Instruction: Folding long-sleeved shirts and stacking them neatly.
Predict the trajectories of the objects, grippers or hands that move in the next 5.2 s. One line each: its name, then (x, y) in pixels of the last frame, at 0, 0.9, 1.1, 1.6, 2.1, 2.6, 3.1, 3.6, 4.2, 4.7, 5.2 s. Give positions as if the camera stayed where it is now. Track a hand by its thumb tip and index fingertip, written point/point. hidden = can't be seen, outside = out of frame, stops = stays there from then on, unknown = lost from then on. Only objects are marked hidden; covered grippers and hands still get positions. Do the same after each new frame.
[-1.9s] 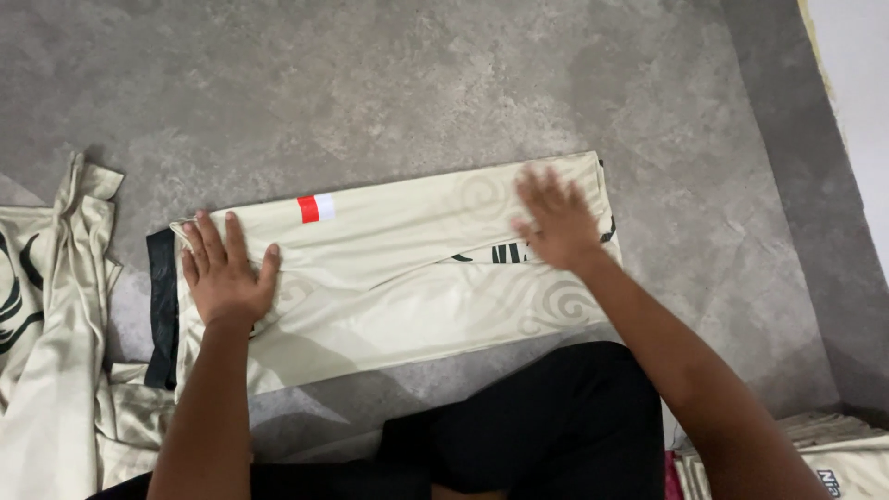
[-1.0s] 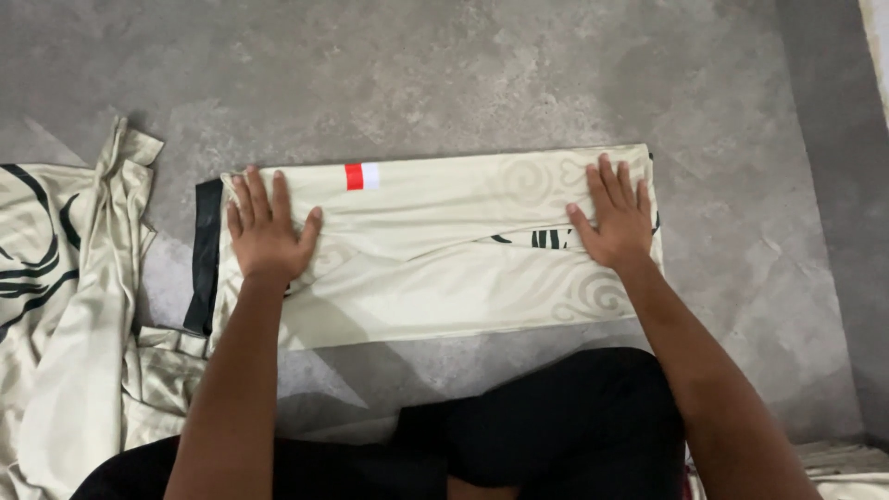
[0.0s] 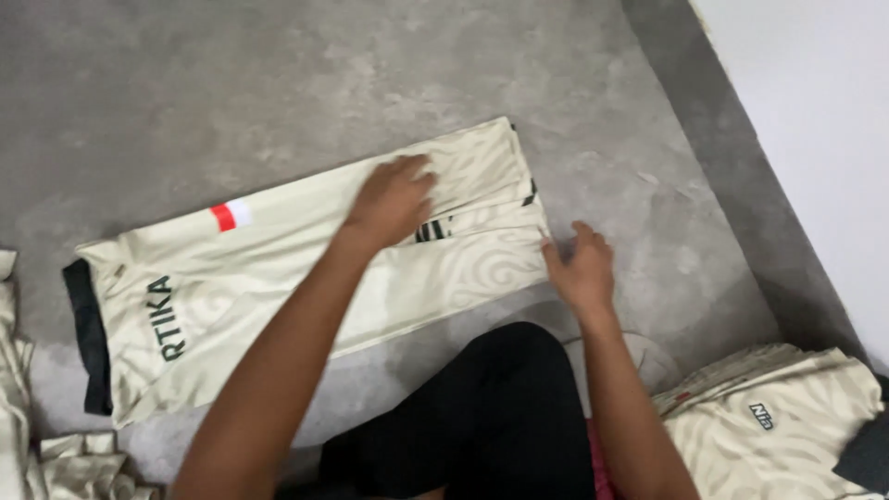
cream polo shirt with black collar: (308, 271) (349, 258) (330, 253) (308, 243) (320, 258) (305, 265) (305, 265) (305, 265) (305, 265) (331, 266) (380, 275)
left hand: (426, 204)/(433, 181) (488, 147)/(495, 148) (451, 151)/(462, 150) (400, 161)/(414, 153) (483, 266)/(460, 228) (441, 214)/(412, 181) (415, 190)/(396, 158) (452, 204)/(434, 170) (451, 204)/(437, 172) (365, 212)/(362, 180) (193, 325)/(173, 324)
right hand: (545, 246)/(573, 227) (525, 259)/(530, 251) (488, 265)/(485, 253) (436, 267)/(434, 253) (483, 214)/(489, 202) (451, 223)/(455, 186) (443, 209)/(456, 174) (465, 213)/(479, 199) (464, 232)/(462, 197) (483, 249)/(474, 209) (528, 265)/(522, 229)

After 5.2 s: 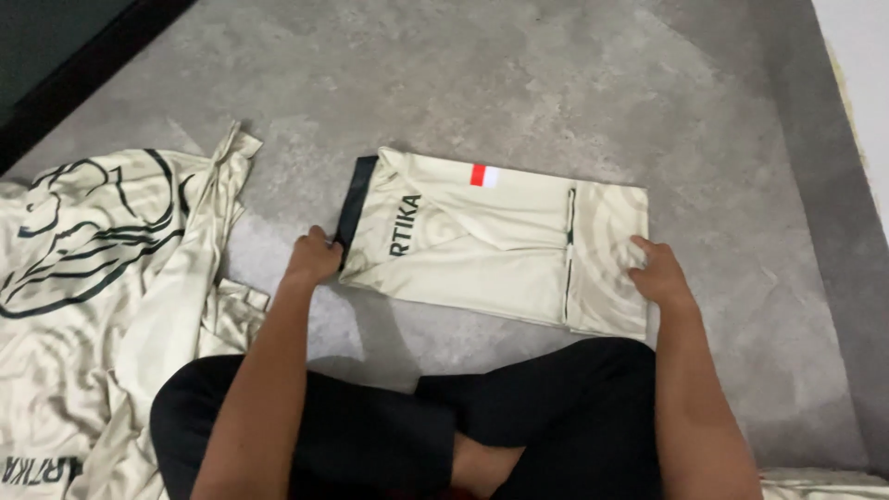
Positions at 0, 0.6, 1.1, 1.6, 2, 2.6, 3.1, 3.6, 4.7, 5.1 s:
cream polo shirt with black collar: (493, 246) (501, 254) (492, 251) (442, 249) (433, 244) (418, 252) (444, 249) (441, 256) (449, 276) (452, 260)
left hand: (337, 246)/(322, 242) (345, 271)/(332, 264) (347, 268)/(330, 268) (346, 286)/(336, 280) (352, 285)/(347, 282) (479, 329)/(477, 299) (430, 308)/(425, 286) (392, 298)/(369, 286) (387, 272)/(363, 265) (391, 204)/(379, 190)
right hand: (631, 273)/(633, 240) (642, 276)/(643, 244) (612, 258)/(609, 223) (429, 255)/(423, 222) (376, 249)/(378, 214) (504, 226)/(495, 201) (506, 306)/(520, 292) (501, 303)/(521, 294) (511, 291)/(542, 276) (526, 218)/(538, 195)

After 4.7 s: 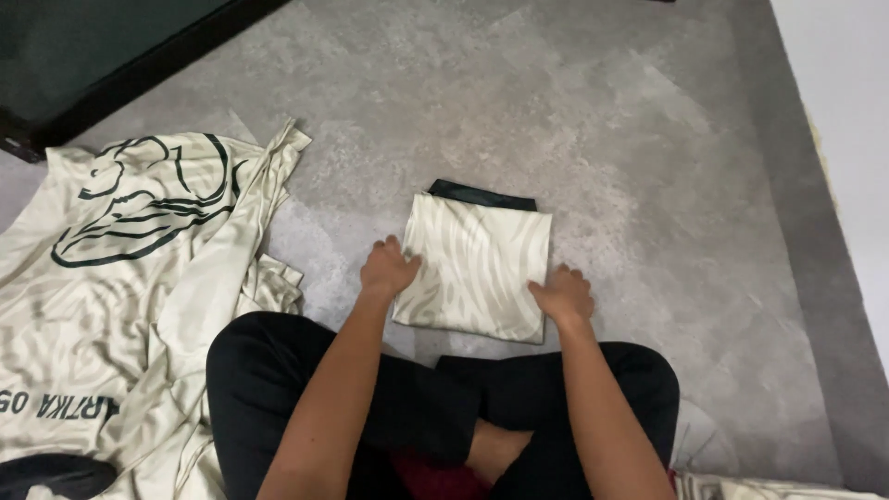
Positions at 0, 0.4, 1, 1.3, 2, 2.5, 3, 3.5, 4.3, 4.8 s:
cream polo shirt with black collar: (475, 262) (479, 244) (477, 232) (480, 227) (480, 227) (480, 227) (480, 227) (480, 227) (479, 242) (475, 249)
left hand: (417, 257)/(395, 251) (426, 195)/(416, 184) (429, 182)/(425, 177) (472, 209)/(469, 182) (452, 199)/(437, 175) (472, 216)/(466, 189) (489, 284)/(490, 220) (456, 272)/(449, 227) (407, 275)/(400, 272) (405, 266)/(397, 272)
right hand: (531, 286)/(561, 276) (550, 218)/(562, 198) (557, 213)/(563, 205) (516, 212)/(522, 187) (509, 216)/(532, 193) (518, 210)/(532, 185) (499, 251)/(522, 212) (504, 294)/(530, 246) (542, 288)/(554, 293) (538, 281)/(548, 285)

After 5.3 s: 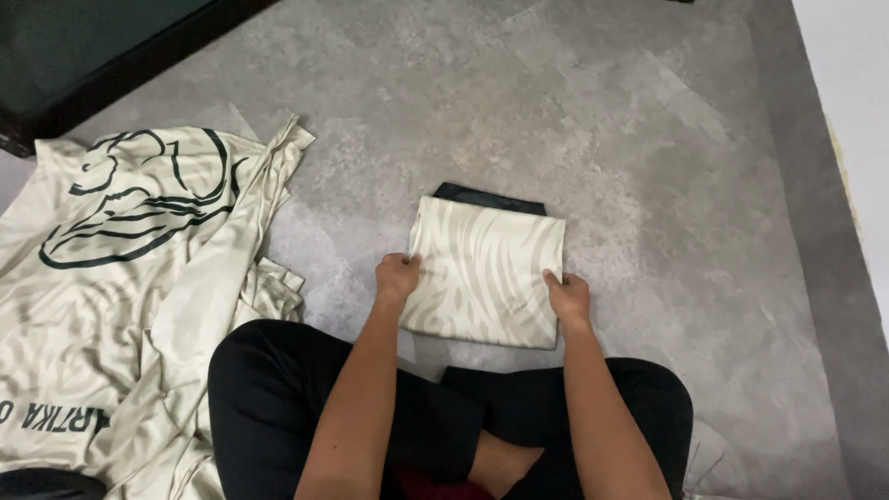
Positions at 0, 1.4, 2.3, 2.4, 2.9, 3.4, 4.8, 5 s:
cream polo shirt with black collar: (483, 268) (473, 267) (463, 268) (462, 267) (461, 269) (459, 270) (482, 248) (481, 246)
left hand: (416, 257)/(411, 268) (500, 245)/(494, 259) (483, 242)/(479, 245) (487, 235)/(480, 240) (490, 254)/(469, 251) (487, 248)/(472, 237) (425, 224)/(397, 216) (427, 244)/(393, 236)
right hand: (547, 275)/(556, 281) (495, 278)/(499, 246) (487, 259)/(494, 243) (483, 260)/(491, 242) (472, 294)/(481, 272) (508, 270)/(504, 251) (546, 221)/(576, 221) (551, 250)/(576, 243)

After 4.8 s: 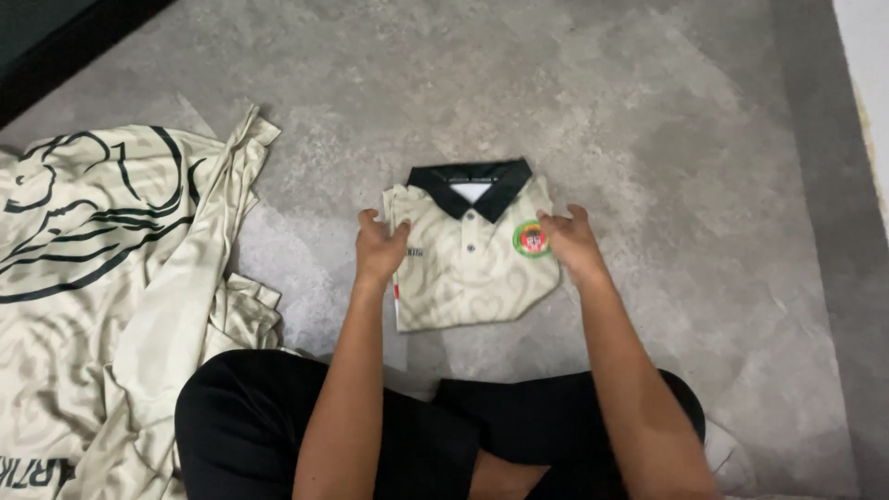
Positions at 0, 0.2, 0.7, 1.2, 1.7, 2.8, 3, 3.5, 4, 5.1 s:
left hand: (406, 223)/(375, 214) (410, 242)/(373, 233) (414, 261)/(403, 253) (394, 276)/(382, 266) (388, 289)/(378, 286) (469, 250)/(457, 218) (461, 237)/(448, 207) (451, 235)/(425, 204) (446, 233)/(423, 205) (408, 239)/(380, 222)
right hand: (537, 214)/(570, 210) (544, 243)/(570, 232) (520, 259)/(534, 244) (532, 280)/(539, 282) (536, 286)/(545, 299) (494, 250)/(507, 216) (486, 248)/(497, 216) (517, 227)/(536, 203) (472, 246)/(489, 212) (491, 237)/(497, 211)

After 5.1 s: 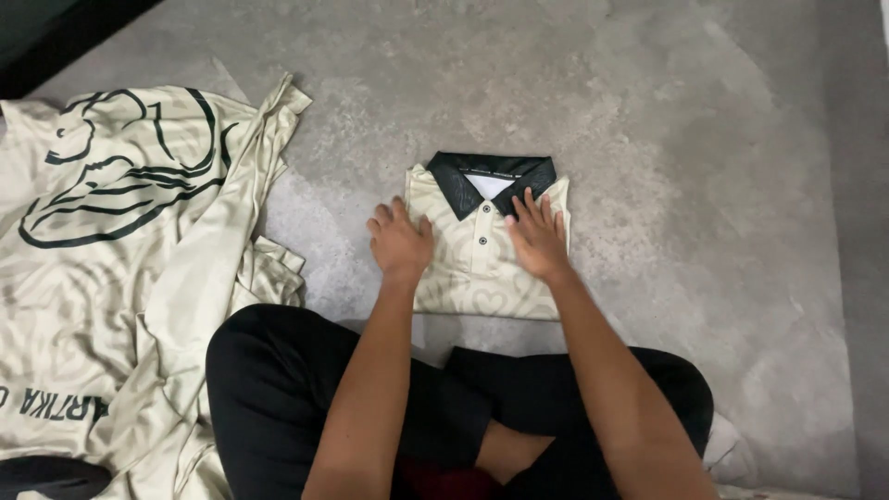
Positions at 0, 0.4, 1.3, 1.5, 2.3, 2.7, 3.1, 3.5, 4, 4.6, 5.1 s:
cream polo shirt with black collar: (486, 239) (480, 240) (466, 253) (468, 255) (479, 265) (490, 270) (487, 264) (491, 266) (495, 269) (635, 230) outside
left hand: (428, 221)/(401, 203) (424, 261)/(394, 259) (394, 266)/(374, 259) (397, 252)/(378, 252) (425, 236)/(419, 245) (450, 244)/(442, 199) (458, 244)/(457, 221) (453, 245)/(462, 227) (463, 248)/(464, 231) (606, 204)/(615, 182) outside
right hand: (510, 221)/(517, 197) (540, 257)/(564, 243) (532, 282)/(555, 274) (538, 264)/(559, 259) (536, 255)/(541, 252) (541, 250)/(563, 214) (530, 252)/(529, 217) (522, 260)/(522, 234) (537, 263)/(526, 234) (675, 260)/(692, 222) outside

